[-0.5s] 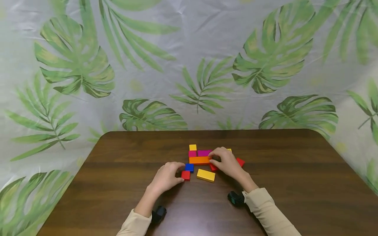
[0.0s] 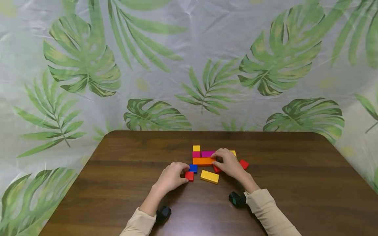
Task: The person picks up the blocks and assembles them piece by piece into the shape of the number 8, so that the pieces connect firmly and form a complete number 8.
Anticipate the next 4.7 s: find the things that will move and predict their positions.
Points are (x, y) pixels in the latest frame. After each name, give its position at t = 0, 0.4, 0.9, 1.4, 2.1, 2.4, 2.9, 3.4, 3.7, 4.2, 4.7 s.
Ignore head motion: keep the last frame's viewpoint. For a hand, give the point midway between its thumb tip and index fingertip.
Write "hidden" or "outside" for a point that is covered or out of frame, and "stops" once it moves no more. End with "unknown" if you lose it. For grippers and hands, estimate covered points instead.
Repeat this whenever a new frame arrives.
long orange block: (204, 161) (204, 161) (208, 163) (212, 164) (216, 175) (216, 190) (213, 206) (211, 209) (211, 209) (211, 210) (211, 213)
red square block: (189, 176) (189, 176) (189, 176) (190, 178) (189, 181) (189, 183) (191, 188) (194, 192) (195, 195) (196, 196) (195, 200)
left hand: (192, 174) (191, 174) (191, 175) (192, 178) (191, 181) (190, 183) (192, 188) (195, 193) (196, 195) (196, 197) (195, 201)
right hand: (213, 161) (212, 161) (216, 164) (220, 165) (226, 175) (225, 189) (223, 205) (221, 209) (221, 209) (221, 210) (221, 213)

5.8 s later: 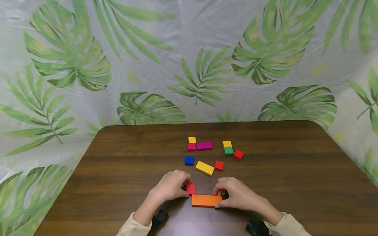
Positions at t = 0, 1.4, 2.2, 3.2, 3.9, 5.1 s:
blue square block: (189, 161) (189, 160) (188, 164) (189, 171) (191, 175) (191, 179)
left hand: (191, 190) (191, 160) (191, 163) (190, 169) (192, 171) (192, 175)

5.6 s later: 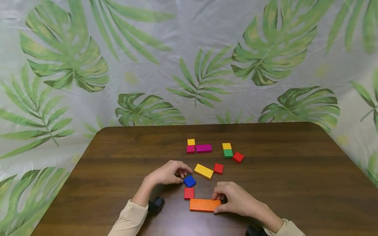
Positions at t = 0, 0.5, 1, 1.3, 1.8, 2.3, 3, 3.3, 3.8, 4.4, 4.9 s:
left hand: (190, 176) (188, 193) (194, 204) (194, 204) (194, 201) stops
right hand: (215, 206) (215, 206) (214, 206) (214, 205) (214, 205) (214, 205) (215, 205) (216, 204) (225, 177) (222, 167) (223, 172)

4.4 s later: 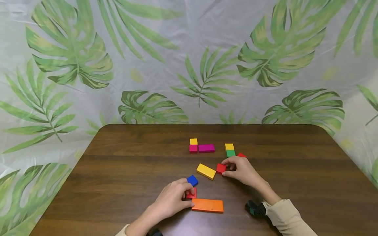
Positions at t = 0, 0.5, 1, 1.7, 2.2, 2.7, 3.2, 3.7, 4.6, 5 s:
red square block: (221, 168) (223, 173) (221, 187) (221, 193) stops
right hand: (224, 168) (226, 173) (224, 187) (224, 194) (226, 194) (223, 194) (223, 193) (223, 195) (225, 195) (230, 184)

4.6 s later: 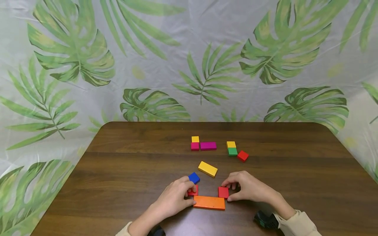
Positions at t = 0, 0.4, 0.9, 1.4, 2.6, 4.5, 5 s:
red square block: (243, 156) (243, 156) (242, 156) (243, 156) (232, 172) (221, 180) (221, 180)
right hand: (226, 193) (232, 182) (247, 160) (246, 155) (233, 171) (221, 178) (221, 179)

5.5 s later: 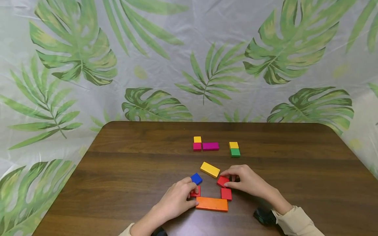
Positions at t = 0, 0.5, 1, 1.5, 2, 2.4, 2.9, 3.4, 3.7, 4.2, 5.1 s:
right hand: (224, 180) (224, 180) (224, 178) (225, 173) (217, 170) (216, 172) (215, 173) (215, 173) (214, 174) (214, 174) (219, 172)

